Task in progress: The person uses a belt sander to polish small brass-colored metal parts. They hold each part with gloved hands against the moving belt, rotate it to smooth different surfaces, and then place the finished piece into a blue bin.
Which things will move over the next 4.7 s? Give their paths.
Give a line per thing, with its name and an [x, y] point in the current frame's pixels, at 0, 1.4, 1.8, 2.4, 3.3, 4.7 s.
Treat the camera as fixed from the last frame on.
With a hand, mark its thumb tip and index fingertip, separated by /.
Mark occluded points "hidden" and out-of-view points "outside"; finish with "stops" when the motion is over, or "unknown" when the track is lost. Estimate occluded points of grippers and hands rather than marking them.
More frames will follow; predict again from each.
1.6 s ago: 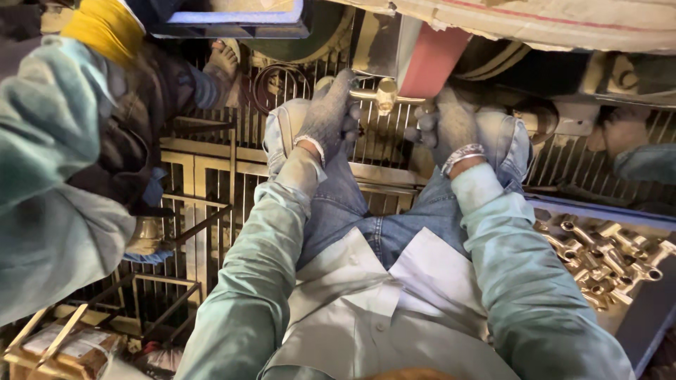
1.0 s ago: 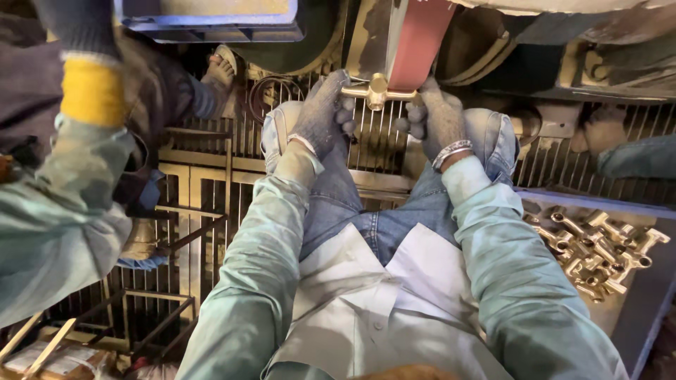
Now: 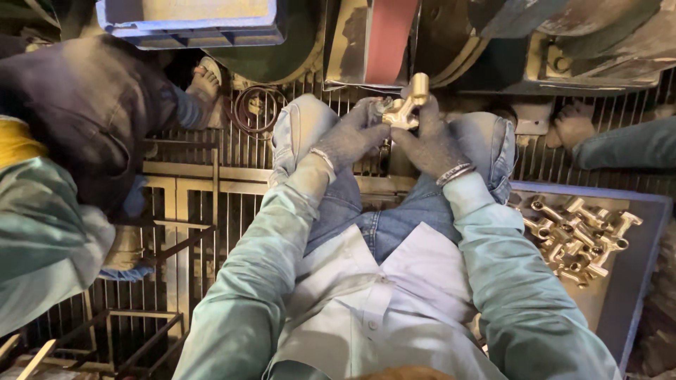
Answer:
brass faucet body: [402, 109] [396, 87] [399, 144] [378, 94] [369, 78] [387, 103]
left hand: [389, 128]/[388, 104] [385, 98]/[380, 103] [360, 95]/[362, 107] [343, 75]/[352, 101] [338, 79]/[346, 93] [339, 78]/[350, 85]
right hand: [395, 129]/[410, 90] [409, 67]/[394, 103] [410, 125]/[399, 134] [412, 100]/[409, 104] [406, 89]/[405, 96] [419, 89]/[403, 104]

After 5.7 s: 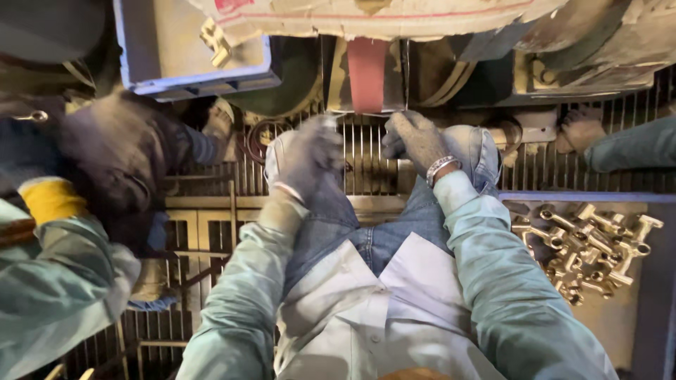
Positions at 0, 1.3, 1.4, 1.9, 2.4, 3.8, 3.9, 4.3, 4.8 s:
brass faucet body: hidden hidden hidden [590, 238] [426, 142] [388, 137] stops
left hand: [315, 122]/[328, 120] [344, 132]/[357, 134] [347, 134]/[356, 136] [349, 135]/[359, 139] [373, 159]/[382, 150] [356, 135]/[359, 137] stops
right hand: [394, 113]/[387, 123] [506, 221]/[536, 217] [507, 223]/[537, 211] [596, 219]/[611, 217] [487, 111]/[468, 114] [431, 120]/[406, 126] stops

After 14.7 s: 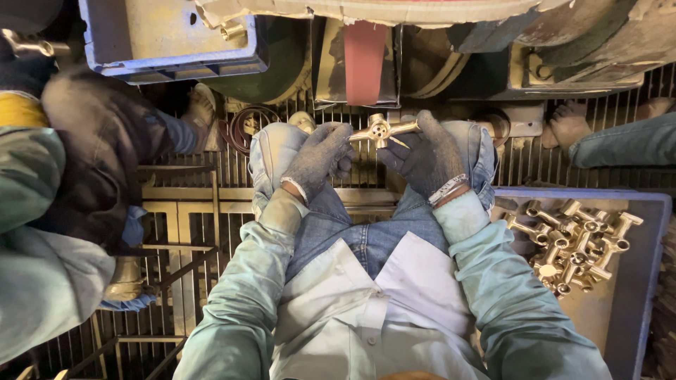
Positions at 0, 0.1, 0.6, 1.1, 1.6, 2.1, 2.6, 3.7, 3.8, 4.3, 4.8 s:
left hand: [347, 127]/[351, 130] [347, 128]/[350, 130] [347, 127]/[350, 130] [347, 128]/[350, 130] [347, 127]/[350, 130] [346, 128]/[349, 132] [346, 128]/[349, 131] [346, 128]/[349, 132] [346, 128]/[350, 133] [347, 128]/[350, 131] [356, 142]/[353, 133]

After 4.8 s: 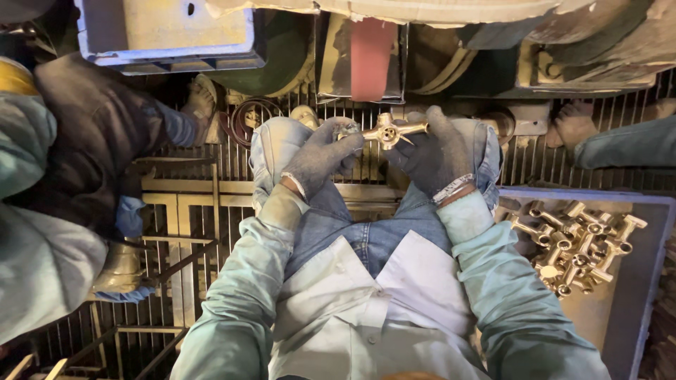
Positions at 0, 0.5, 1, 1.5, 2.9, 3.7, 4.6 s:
brass faucet body: [388, 133] [386, 131] [412, 141] [372, 144] [386, 119] [383, 114] [393, 115]
left hand: [360, 138]/[357, 129] [350, 126]/[356, 140] [372, 149]/[372, 170] [328, 124]/[331, 117] [326, 99]/[349, 110] [338, 96]/[355, 104] [360, 98]/[380, 105]
right hand: [439, 110]/[411, 117] [436, 101]/[421, 94] [378, 157]/[388, 122] [372, 157]/[380, 128] [435, 120]/[422, 114] [425, 111]/[419, 107] [421, 113]/[429, 108]

